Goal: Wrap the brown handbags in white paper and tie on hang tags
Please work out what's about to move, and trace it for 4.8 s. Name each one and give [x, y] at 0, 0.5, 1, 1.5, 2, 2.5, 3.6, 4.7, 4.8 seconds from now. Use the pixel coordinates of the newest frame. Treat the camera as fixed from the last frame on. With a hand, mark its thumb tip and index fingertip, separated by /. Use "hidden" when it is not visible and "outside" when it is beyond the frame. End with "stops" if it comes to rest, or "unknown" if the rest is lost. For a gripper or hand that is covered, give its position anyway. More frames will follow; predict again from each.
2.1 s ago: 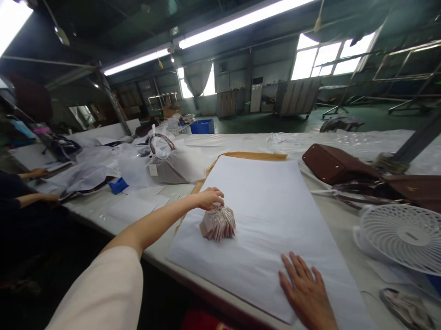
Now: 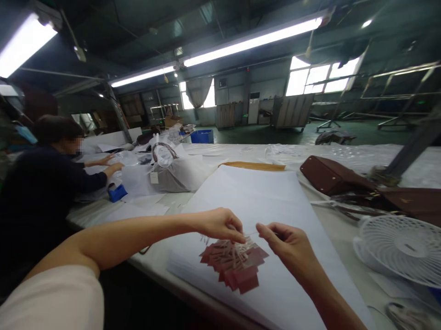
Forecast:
bundle of pink hang tags with white strings: [234, 259] [252, 274] [246, 279] [251, 307] [258, 315] [242, 310] [232, 290] [228, 296] [227, 292]
left hand: [244, 243]/[237, 243] [271, 230]/[252, 236] [276, 228]/[259, 237] [262, 235]/[251, 246] [246, 238]/[239, 248] [237, 286]/[238, 260] [213, 250]/[213, 247] [219, 251]/[220, 254] [217, 247]/[219, 250]
right hand: [254, 225]/[260, 242] [268, 245]/[268, 220] [252, 251]/[248, 249] [254, 269]/[250, 269] [259, 277]/[256, 279] [234, 279]/[237, 284] [227, 258]/[229, 265] stops

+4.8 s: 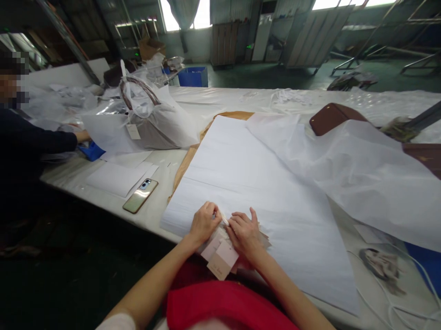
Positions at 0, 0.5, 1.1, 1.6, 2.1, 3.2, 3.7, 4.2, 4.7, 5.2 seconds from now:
bundle of pink hang tags with white strings: [226, 247] [228, 247] [236, 233] [235, 221] [238, 225] [232, 238] [224, 236] [218, 236] [211, 228] [214, 223]
left hand: [217, 213]/[218, 215] [226, 210]/[222, 215] [230, 206]/[223, 203] [221, 195]/[216, 196] [226, 203]/[222, 200] [229, 221]/[228, 223] [222, 220]/[219, 223] [208, 212]/[206, 213] [215, 211]/[215, 208] [220, 220]/[222, 195]
right hand: [228, 224]/[227, 227] [230, 225]/[228, 227] [232, 213]/[232, 214] [244, 204]/[240, 202] [235, 208]/[238, 214] [249, 201]/[248, 203] [232, 210]/[232, 218] [225, 214]/[225, 219] [224, 200]/[230, 215] [227, 197]/[232, 209]

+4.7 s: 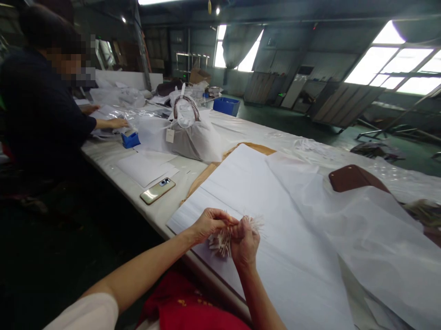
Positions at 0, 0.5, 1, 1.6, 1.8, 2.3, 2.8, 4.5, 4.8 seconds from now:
bundle of pink hang tags with white strings: [226, 238] [229, 235] [225, 233] [220, 220] [222, 231] [226, 235] [232, 219] [282, 260] [262, 240]
left hand: [233, 225]/[233, 222] [234, 235]/[239, 213] [232, 217]/[232, 219] [213, 196]/[217, 209] [217, 202]/[221, 215] [222, 209]/[226, 224] [236, 200]/[237, 209] outside [267, 212]/[261, 215]
right hand: [245, 217]/[244, 233] [248, 215]/[248, 228] [268, 211]/[268, 212] [246, 228]/[247, 220] [237, 227]/[235, 222] [237, 221]/[237, 233] [250, 207]/[242, 200] [266, 270]/[269, 268] [287, 247]/[290, 259]

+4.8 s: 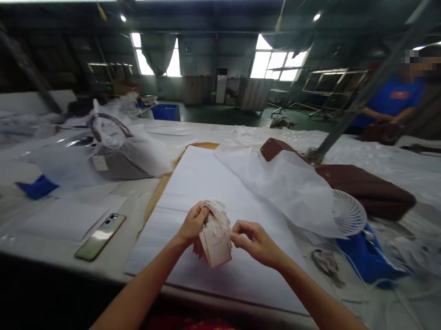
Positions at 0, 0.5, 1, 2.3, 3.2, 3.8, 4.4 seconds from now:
bundle of pink hang tags with white strings: [214, 235] [206, 228] [199, 232] [199, 235] [205, 235] [214, 228] [201, 234]
thin yellow rubber band: hidden hidden hidden [204, 224] hidden hidden [220, 195]
left hand: [211, 206]/[211, 210] [203, 205]/[199, 209] [188, 201]/[189, 196] [179, 199]/[187, 199] [193, 169]/[200, 173] [224, 212]/[221, 177] [205, 206]/[208, 209]
right hand: [231, 231]/[237, 239] [226, 242]/[233, 252] [221, 243]/[223, 250] [225, 227]/[206, 222] [205, 207]/[203, 201] [207, 187]/[210, 191] [240, 185]/[242, 186]

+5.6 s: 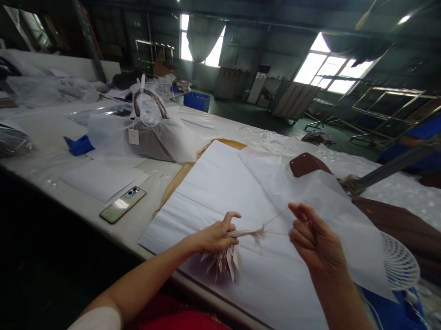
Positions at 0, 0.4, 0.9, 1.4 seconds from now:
bundle of pink hang tags with white strings: [225, 254] [226, 251] [256, 264] [291, 277]
thin yellow rubber band: [277, 223] outside hidden hidden
left hand: [236, 244]/[242, 226] [238, 228]/[231, 239] [267, 246]/[256, 253] [296, 261]/[282, 267]
right hand: [303, 208]/[296, 207] outside outside [417, 276]/[419, 282]

